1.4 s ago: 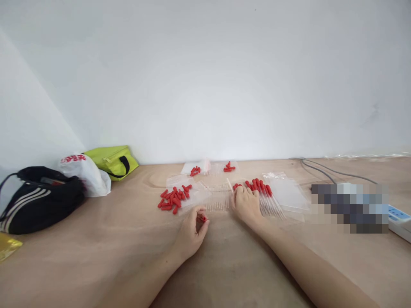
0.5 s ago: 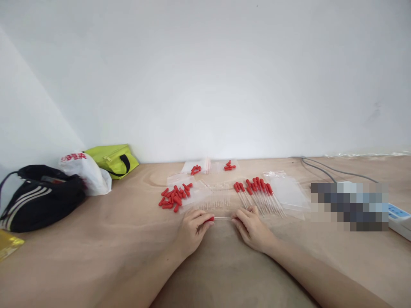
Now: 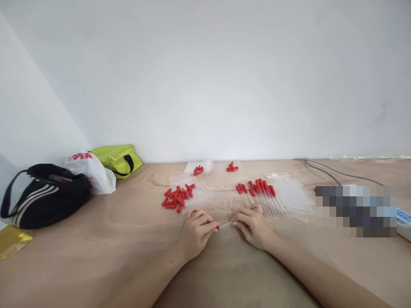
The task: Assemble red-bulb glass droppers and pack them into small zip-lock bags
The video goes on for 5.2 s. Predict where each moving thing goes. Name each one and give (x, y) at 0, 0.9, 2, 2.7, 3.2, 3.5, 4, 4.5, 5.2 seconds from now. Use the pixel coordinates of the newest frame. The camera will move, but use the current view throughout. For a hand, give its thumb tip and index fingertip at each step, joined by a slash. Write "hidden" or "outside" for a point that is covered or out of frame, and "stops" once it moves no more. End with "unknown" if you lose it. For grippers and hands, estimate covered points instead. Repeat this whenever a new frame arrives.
red rubber bulb: hidden hidden hidden (181, 202) (215, 220) (217, 219) (217, 220) (218, 228) (214, 227)
glass dropper tube: hidden hidden hidden hidden (233, 214) (229, 219) (228, 220) (227, 226) (224, 227)
left hand: (217, 226)/(221, 228) (219, 231)/(221, 233) (205, 218)/(206, 208) (185, 204)/(182, 199) (213, 221)/(215, 215) (214, 221)/(221, 216) (214, 220)/(220, 221) (219, 227)/(222, 228) (219, 228)/(220, 224)
right hand: (236, 220)/(234, 226) (233, 225)/(234, 234) (243, 194)/(245, 199) (238, 194)/(236, 193) (243, 218)/(233, 214) (239, 221)/(229, 220) (238, 221)/(228, 220) (237, 223)/(225, 224) (232, 228)/(225, 229)

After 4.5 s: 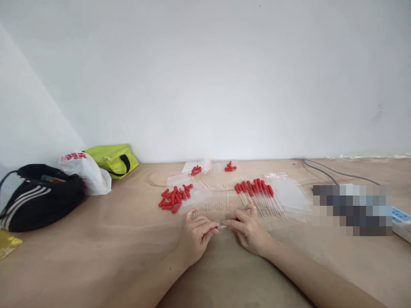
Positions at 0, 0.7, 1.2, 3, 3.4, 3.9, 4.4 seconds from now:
red rubber bulb: hidden hidden hidden hidden (176, 196) (210, 221) (213, 225)
glass dropper tube: hidden hidden hidden hidden (236, 193) (223, 219) (222, 224)
right hand: (235, 224)/(223, 225) (229, 228)/(222, 229) (232, 226)/(229, 233) (229, 194)/(231, 196) (237, 195)/(238, 197) (232, 221)/(225, 220) (232, 221)/(223, 224)

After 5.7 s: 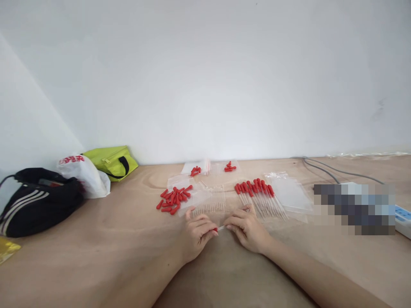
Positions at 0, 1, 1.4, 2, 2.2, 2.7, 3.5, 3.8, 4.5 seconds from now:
red rubber bulb: (215, 231) (214, 231) (245, 181) hidden hidden hidden hidden hidden hidden
glass dropper tube: (223, 227) (222, 229) (251, 193) hidden hidden hidden hidden hidden hidden
red rubber bulb: hidden hidden hidden hidden hidden hidden hidden (189, 201) (213, 219)
glass dropper tube: hidden hidden hidden hidden hidden hidden (240, 203) (239, 204) (228, 216)
pile of red rubber bulbs: (174, 199) (174, 199) (174, 199) (174, 199) (176, 197) (182, 200) (179, 201) (179, 201) (178, 205)
left hand: (217, 230)/(218, 234) (218, 230)/(218, 233) (210, 222)/(211, 215) (185, 197)/(183, 192) (181, 193)/(176, 187) (192, 203)/(188, 194) (195, 200)/(192, 200) (194, 199)/(194, 200) (211, 221)/(215, 216)
right hand: (230, 223)/(225, 229) (226, 228)/(225, 233) (250, 191)/(249, 189) (227, 194)/(229, 197) (224, 192)/(227, 195) (230, 197)/(231, 200) (245, 210)/(240, 205) (244, 209)/(239, 207) (234, 219)/(226, 212)

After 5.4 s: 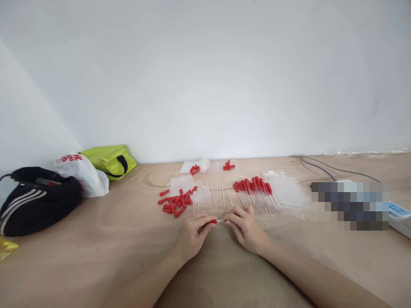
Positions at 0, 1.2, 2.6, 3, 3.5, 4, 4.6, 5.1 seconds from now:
red rubber bulb: (164, 192) (164, 192) (153, 186) (212, 216) (215, 220) (219, 229) stops
glass dropper tube: hidden hidden (228, 195) (234, 207) (227, 219) (227, 225) stops
left hand: (214, 223)/(219, 222) (218, 226)/(220, 228) (155, 190)/(152, 187) (208, 217)/(214, 215) (213, 221)/(218, 221) (219, 226)/(221, 231) (221, 230)/(220, 234) (221, 227)/(222, 230)
right hand: (230, 220)/(223, 224) (224, 223)/(221, 230) (234, 200)/(232, 198) (242, 213)/(234, 209) (236, 221)/(227, 219) (235, 221)/(224, 223) (234, 227)/(229, 232) (228, 227)/(227, 233)

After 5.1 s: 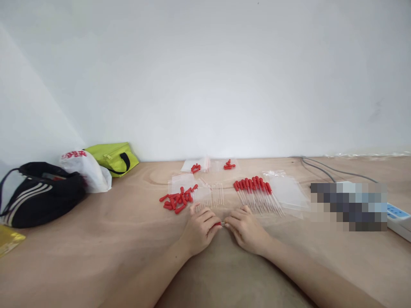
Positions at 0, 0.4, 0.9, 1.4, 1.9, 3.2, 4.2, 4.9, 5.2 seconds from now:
red rubber bulb: (217, 224) (245, 183) hidden hidden hidden hidden hidden hidden hidden
glass dropper tube: (225, 223) (249, 193) hidden hidden hidden hidden hidden hidden hidden
red rubber bulb: hidden hidden (180, 204) (181, 195) (207, 220) (211, 221) (213, 226) (239, 175) hidden
glass dropper tube: hidden hidden (194, 209) (197, 209) (229, 230) (224, 221) (223, 225) (246, 188) hidden
left hand: (220, 224)/(221, 227) (191, 202)/(191, 198) (184, 202)/(184, 201) (189, 198)/(189, 199) (199, 221)/(204, 220) (211, 221)/(215, 223) (215, 226)/(217, 230) (195, 209)/(195, 198) (191, 209)/(189, 198)
right hand: (228, 224)/(226, 230) (243, 188)/(243, 188) (222, 197)/(225, 201) (200, 216)/(201, 218) (241, 228)/(245, 232) (230, 220)/(233, 225) (227, 221)/(227, 230) (244, 188)/(243, 194) (247, 188)/(248, 191)

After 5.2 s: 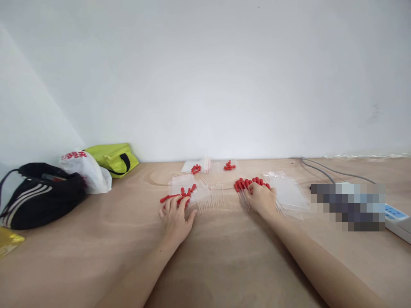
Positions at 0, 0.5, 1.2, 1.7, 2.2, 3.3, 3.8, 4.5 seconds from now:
red rubber bulb: (193, 187) (192, 187) (207, 212) (208, 218) (210, 220) (213, 220) (259, 183) hidden
glass dropper tube: hidden (222, 195) (230, 202) (223, 217) (221, 220) (223, 220) hidden hidden
left hand: (192, 210)/(189, 199) (192, 185)/(191, 185) (204, 212)/(205, 210) (210, 221)/(210, 216) (211, 221)/(216, 222) (211, 220)/(213, 213) (196, 209)/(195, 201) (186, 203)/(182, 204)
right hand: (247, 189)/(248, 192) (224, 193)/(226, 191) (233, 205)/(228, 204) (231, 219)/(226, 221) (228, 221)/(222, 224) (228, 217)/(228, 222) (256, 189)/(256, 190) (225, 195)/(225, 191)

